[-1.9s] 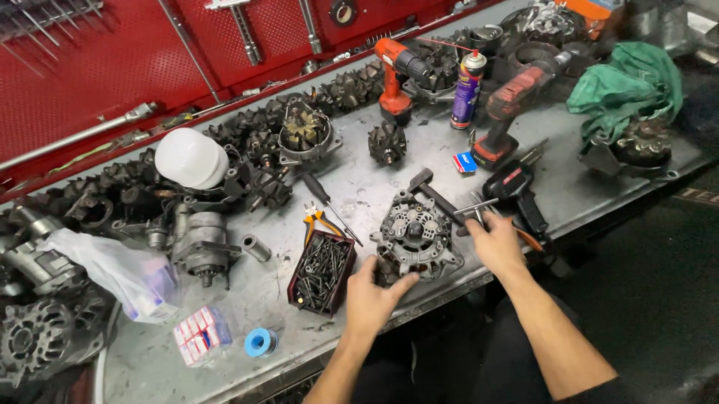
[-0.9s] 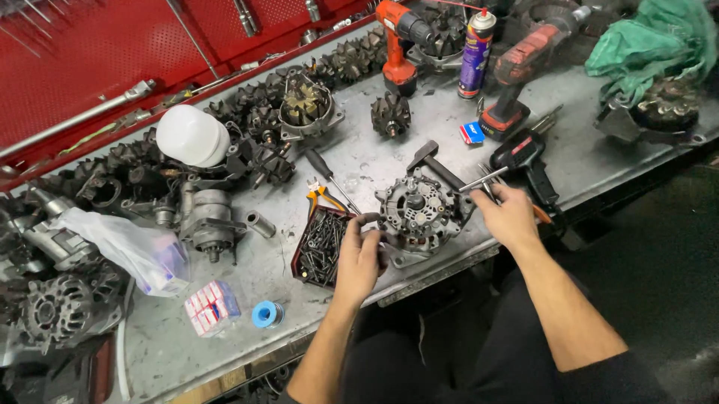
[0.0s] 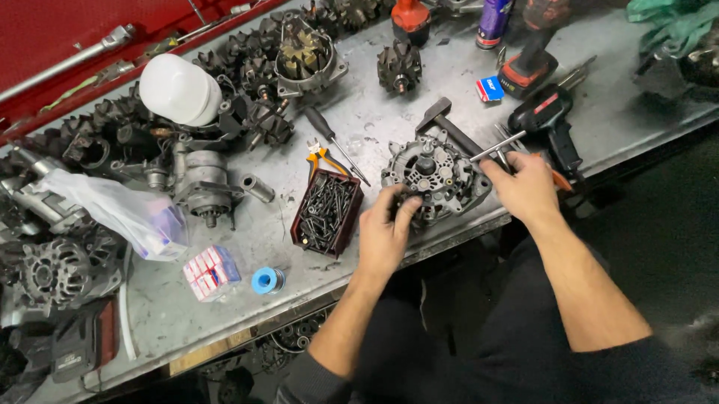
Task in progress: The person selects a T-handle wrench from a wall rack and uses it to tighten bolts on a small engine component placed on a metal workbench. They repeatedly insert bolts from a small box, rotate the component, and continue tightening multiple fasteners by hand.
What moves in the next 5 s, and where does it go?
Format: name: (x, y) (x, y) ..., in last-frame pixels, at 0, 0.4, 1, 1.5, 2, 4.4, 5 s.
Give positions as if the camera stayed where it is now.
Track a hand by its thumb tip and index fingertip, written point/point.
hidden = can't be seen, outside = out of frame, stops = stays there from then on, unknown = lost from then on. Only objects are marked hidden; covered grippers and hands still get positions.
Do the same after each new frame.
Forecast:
T-handle socket wrench: (500, 149) (514, 139) (462, 187) (503, 184) (512, 179) hidden hidden
left hand: (420, 200)/(412, 192) (402, 193)/(402, 190) (412, 185)/(412, 184) (423, 212)/(419, 200) (433, 225)/(434, 201) (156, 379)/(175, 358) (158, 391)/(180, 374)
right hand: (484, 164)/(498, 181) (488, 157)/(501, 173) (446, 212)/(451, 200) (484, 160)/(496, 166) (497, 152)/(503, 145) unknown

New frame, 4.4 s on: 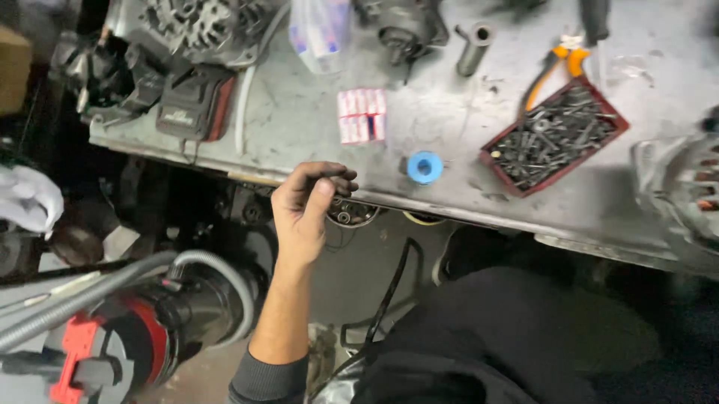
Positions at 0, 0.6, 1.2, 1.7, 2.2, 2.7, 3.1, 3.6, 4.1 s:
left hand: (330, 181)/(344, 170) (338, 198)/(356, 192) (521, 158)/(517, 146) (563, 104)/(558, 85) (562, 108)/(536, 91) (557, 108)/(537, 96) (581, 99)/(556, 84) outside outside

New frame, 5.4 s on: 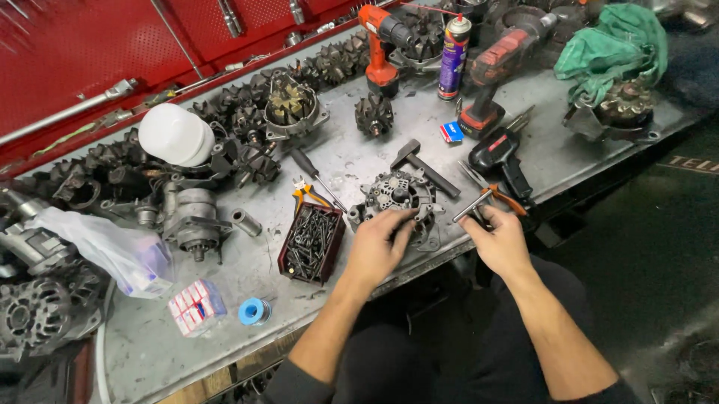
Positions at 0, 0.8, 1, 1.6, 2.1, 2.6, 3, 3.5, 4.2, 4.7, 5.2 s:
T-handle socket wrench: (474, 209) (472, 209) (471, 211) (474, 214) (479, 209) (492, 202) (424, 186) (429, 188) (434, 260) (449, 236) (429, 215)
left hand: (411, 225)/(415, 216) (415, 227)/(421, 217) (417, 231)/(421, 221) (423, 244)/(395, 197) (418, 248)/(401, 197) (415, 250)/(401, 195) (419, 246)/(401, 193) (413, 241)/(402, 195) (416, 206)/(418, 193) (409, 193)/(418, 183) (383, 182)/(382, 173)
right hand: (460, 218)/(469, 231) (457, 223)/(464, 234) (457, 222)/(465, 234) (470, 213)/(466, 202) (480, 205)/(482, 194) (487, 197)/(488, 187) (411, 198)/(414, 185) (407, 207)/(420, 204) (432, 225)/(425, 211) (423, 236)/(409, 212) (422, 223)/(419, 205)

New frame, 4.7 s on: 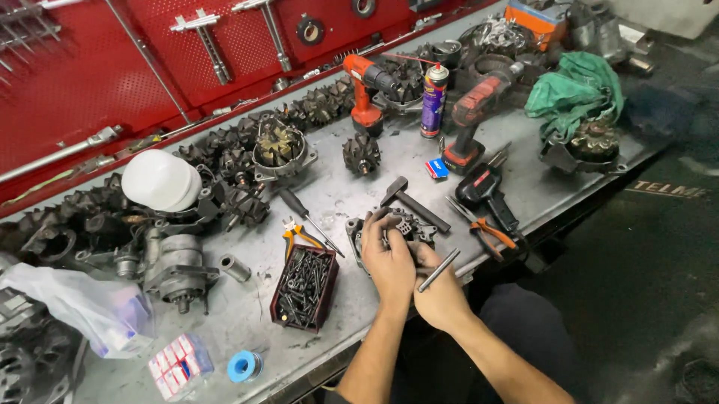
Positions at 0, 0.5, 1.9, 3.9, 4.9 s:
T-handle socket wrench: (436, 270) (413, 250) (413, 225) (421, 264) (421, 264)
silver alternator: (395, 239) (393, 248) (396, 237) (404, 277) (404, 277)
left hand: (395, 230)/(402, 220) (368, 220)/(367, 211) (405, 255)/(382, 224) (246, 207)/(241, 201) (280, 237)/(273, 240)
right hand: (411, 272)/(395, 249) (409, 259)/(405, 241) (413, 249)/(412, 234) unknown

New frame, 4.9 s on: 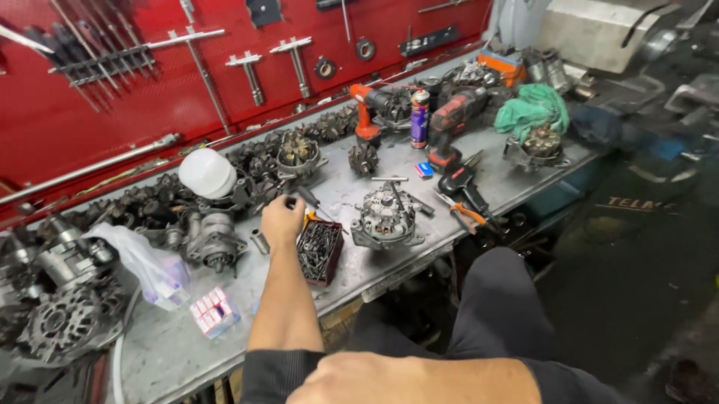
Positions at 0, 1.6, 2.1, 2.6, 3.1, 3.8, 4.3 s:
T-handle socket wrench: (392, 186) (392, 186) (392, 186) (392, 186) (392, 186) (408, 166) (410, 166)
silver alternator: (385, 218) (385, 218) (385, 218) (385, 218) (385, 218) (396, 200) (398, 207)
left hand: (299, 199)/(292, 204) (493, 309)/(483, 315) (558, 347)/(570, 329) (635, 392)/(663, 398) unknown
right hand: outside (649, 127)/(613, 112) (580, 114)/(591, 121) (484, 161)/(493, 161) (665, 179)/(663, 181) (407, 200)/(404, 198) (409, 205)/(412, 205)

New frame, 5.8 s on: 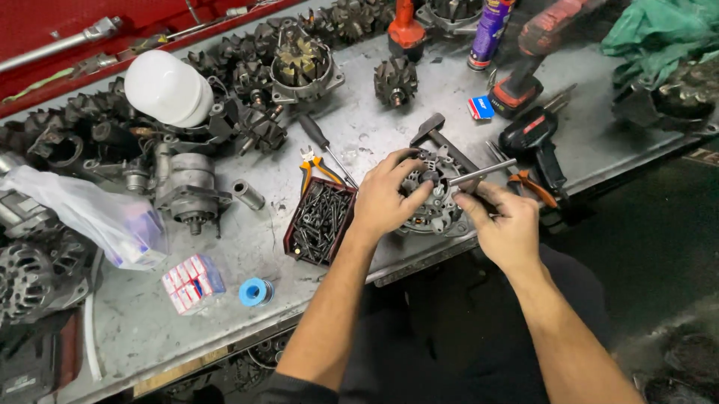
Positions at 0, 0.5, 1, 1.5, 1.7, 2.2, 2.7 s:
T-handle socket wrench: (479, 176) (479, 176) (491, 180) (479, 174) (475, 181) (495, 191) (482, 193)
left hand: (431, 187)/(427, 173) (432, 185)/(425, 171) (431, 186)/(424, 172) (434, 198)/(427, 168) (453, 237)/(433, 161) (436, 247)/(407, 169) (443, 231)/(410, 161)
right hand: (451, 198)/(460, 189) (458, 193)/(459, 186) (458, 197)/(475, 190) (455, 194)/(460, 187) (453, 198)/(467, 185) (483, 181)/(486, 165) (448, 202)/(462, 193)

